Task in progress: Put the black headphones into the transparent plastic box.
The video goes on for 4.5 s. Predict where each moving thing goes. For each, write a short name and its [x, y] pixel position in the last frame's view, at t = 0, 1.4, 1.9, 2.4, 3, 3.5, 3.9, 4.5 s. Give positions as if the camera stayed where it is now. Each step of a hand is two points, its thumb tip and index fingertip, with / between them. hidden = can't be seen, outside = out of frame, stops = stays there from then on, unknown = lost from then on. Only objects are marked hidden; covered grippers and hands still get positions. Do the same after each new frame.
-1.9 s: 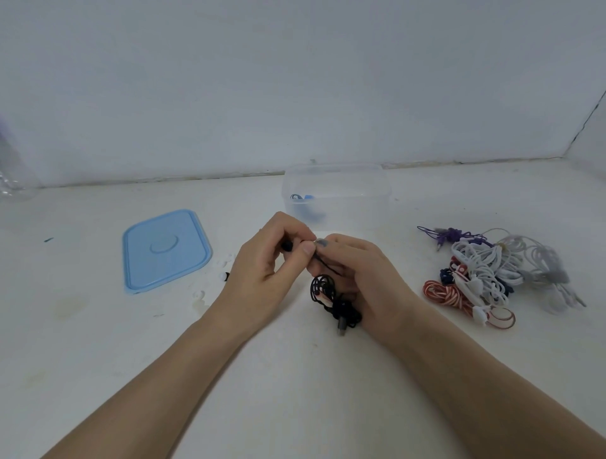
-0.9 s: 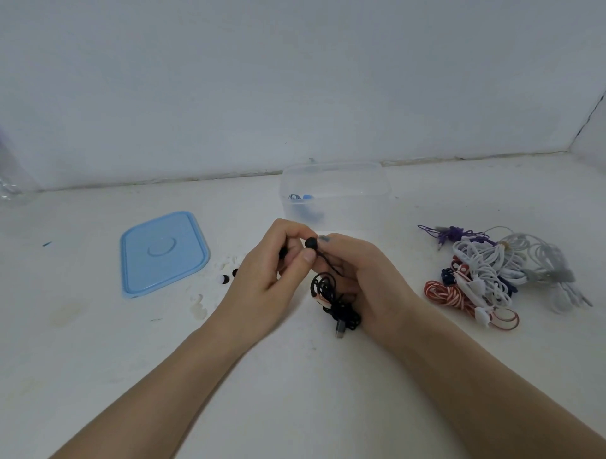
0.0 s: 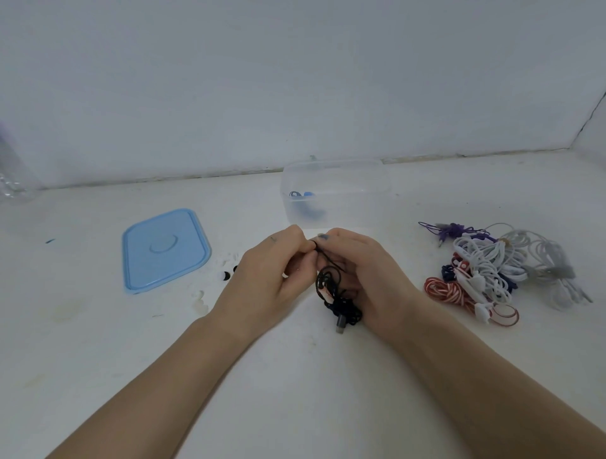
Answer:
black earphones: [338, 298] [335, 297] [336, 239] [314, 242] [316, 251] [333, 257] [335, 266] [333, 265]
black ear tip: hidden [281, 252] hidden hidden hidden [281, 255] [281, 256] [309, 243]
left hand: [310, 253]/[301, 260] [302, 234]/[311, 234] [331, 265]/[322, 270] [288, 234]/[297, 262] [295, 240]/[303, 273] [309, 242]/[312, 243] [311, 245]/[310, 252] [294, 246]/[310, 239]
right hand: [316, 241]/[331, 259] [335, 220]/[309, 242] [370, 209]/[351, 215] [338, 234]/[333, 224] [315, 238]/[313, 244] [330, 229]/[305, 240] [324, 233]/[319, 237] [330, 236]/[321, 235]

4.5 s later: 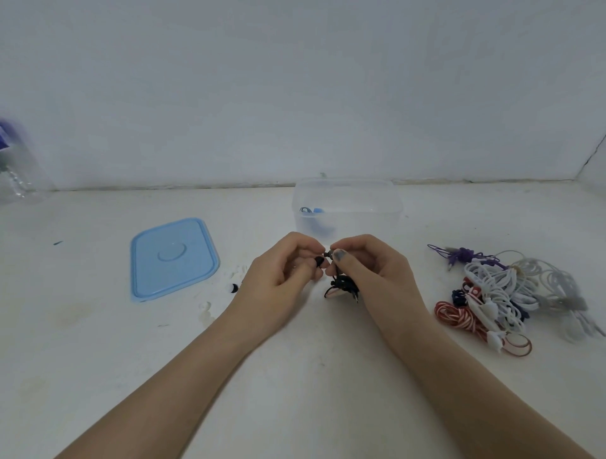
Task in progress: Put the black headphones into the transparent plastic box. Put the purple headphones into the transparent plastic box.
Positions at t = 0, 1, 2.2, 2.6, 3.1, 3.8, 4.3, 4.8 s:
black earphones: [343, 284] [343, 286] [347, 286] [344, 286] [327, 236] [324, 205] [355, 206] [357, 208]
purple earphones: [462, 256] [462, 256] [462, 256] [462, 256] [462, 256] [462, 256] [456, 254] [499, 226]
left hand: [304, 262]/[321, 257] [318, 266]/[325, 255] [322, 259]/[321, 258] [315, 260]/[317, 257] [310, 206]/[316, 205] [300, 193]/[309, 196] [342, 216]/[345, 208] [335, 226]/[346, 197]
right hand: [341, 254]/[333, 252] [338, 255]/[330, 263] [336, 255]/[336, 266] [338, 252]/[331, 265] [334, 233]/[333, 222] [349, 188]/[338, 191] [463, 249]/[451, 239] [457, 194]/[461, 202]

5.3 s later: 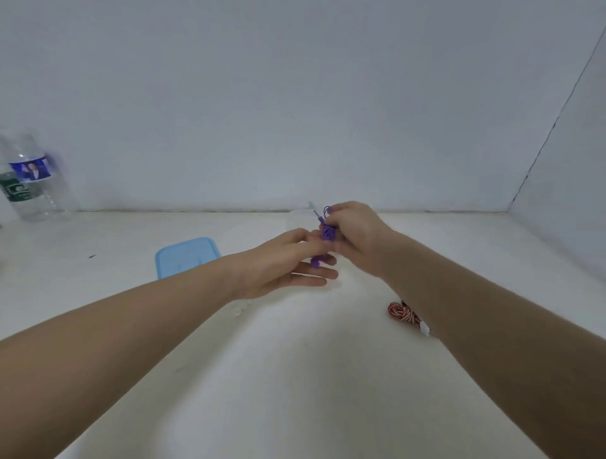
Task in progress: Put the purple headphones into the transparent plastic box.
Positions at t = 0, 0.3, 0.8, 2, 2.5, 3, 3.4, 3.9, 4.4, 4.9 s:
purple earphones: [327, 234] [305, 269] [286, 290] [269, 286] [272, 294] [318, 289] [340, 281] [339, 278] [337, 282] [349, 287]
left hand: [332, 244]/[331, 249] [294, 268]/[300, 274] [260, 262]/[273, 268] [218, 296]/[223, 293] [225, 312]/[216, 313] [267, 290]/[261, 294] [332, 276]/[322, 279] [325, 277]/[323, 274] [326, 279]/[325, 273] [328, 278]/[330, 273]
right hand: [329, 227]/[322, 216] [315, 261]/[317, 242] [288, 291]/[291, 278] [269, 273]/[267, 275] [275, 281]/[273, 283] [318, 273]/[313, 276] [341, 270]/[337, 270] [336, 268]/[332, 269] [335, 270]/[330, 272] [337, 271]/[335, 274]

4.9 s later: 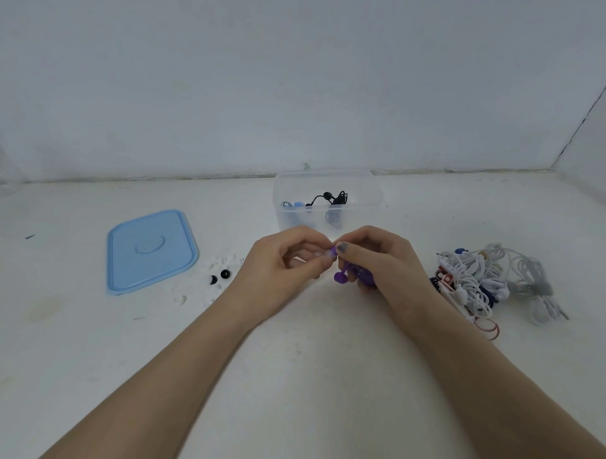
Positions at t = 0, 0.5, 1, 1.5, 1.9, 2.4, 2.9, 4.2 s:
purple earphones: [359, 273] [366, 274] [363, 265] [346, 249] [348, 251] [354, 265] [354, 267] [351, 270]
translucent white ear tip: [332, 253] [334, 256] [341, 237] hidden hidden hidden hidden hidden
left hand: [328, 258]/[330, 251] [336, 265]/[334, 254] [333, 264]/[338, 262] [324, 258]/[333, 254] [319, 258]/[332, 253] [313, 261]/[328, 252] [322, 255]/[329, 253] [323, 251]/[326, 245]
right hand: [340, 248]/[337, 252] [341, 251]/[347, 257] [352, 238]/[340, 226] [335, 244]/[330, 243] [334, 247]/[334, 248] [349, 246]/[330, 241] [346, 247]/[331, 236] [340, 242]/[337, 241]

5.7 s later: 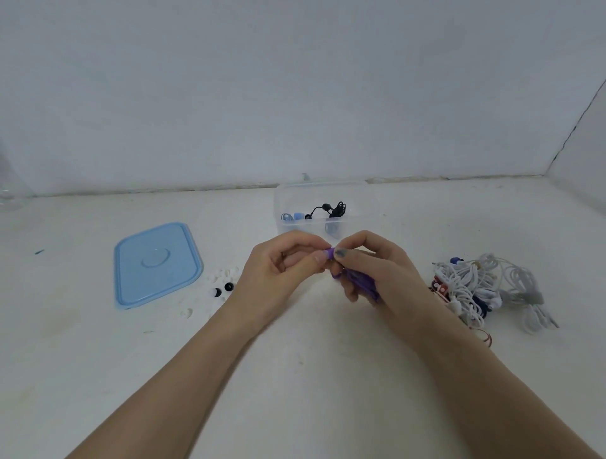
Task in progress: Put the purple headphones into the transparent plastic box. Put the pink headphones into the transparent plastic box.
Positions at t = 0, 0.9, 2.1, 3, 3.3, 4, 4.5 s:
purple earphones: [358, 279] hidden [296, 212] stops
pink and white earphones: [446, 299] [446, 299] [459, 338] [350, 319] [344, 300] [322, 309] [318, 311]
left hand: [322, 255]/[326, 253] [300, 201]/[307, 191] [408, 306]/[396, 306] [334, 250]/[339, 279] [318, 277]/[332, 298] [301, 290]/[302, 291] [301, 279]/[291, 285]
right hand: [336, 254]/[338, 259] [361, 179]/[353, 178] [469, 273]/[436, 278] [349, 310]/[342, 297] [339, 290]/[332, 282] [317, 289]/[325, 278] [313, 288]/[310, 275]

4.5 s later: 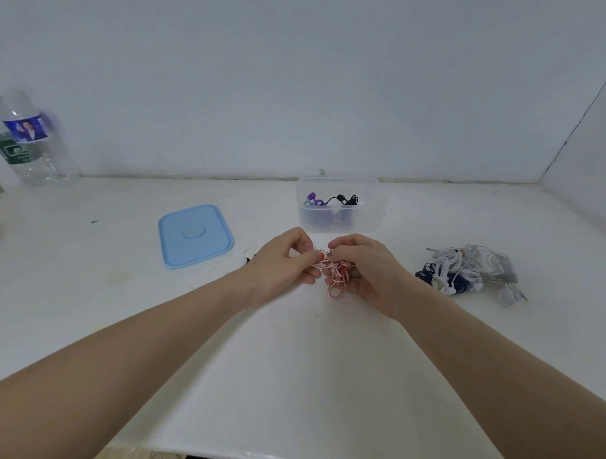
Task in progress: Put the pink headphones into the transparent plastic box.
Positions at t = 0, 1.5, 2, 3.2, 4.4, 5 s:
pink and white earphones: [335, 271] [330, 267] [323, 269] [330, 269] [333, 271] [342, 274]
white ear tip: hidden hidden hidden [307, 253] [315, 249] [320, 256]
left hand: [319, 253]/[311, 257] [308, 242]/[310, 250] [255, 255]/[255, 257] [296, 253]/[304, 251] [314, 254]/[311, 245] [318, 261]/[322, 250]
right hand: [329, 260]/[327, 250] [325, 248]/[322, 244] [314, 251]/[310, 247] [327, 248]/[320, 241] [325, 246]/[324, 243] [328, 254]/[328, 254]

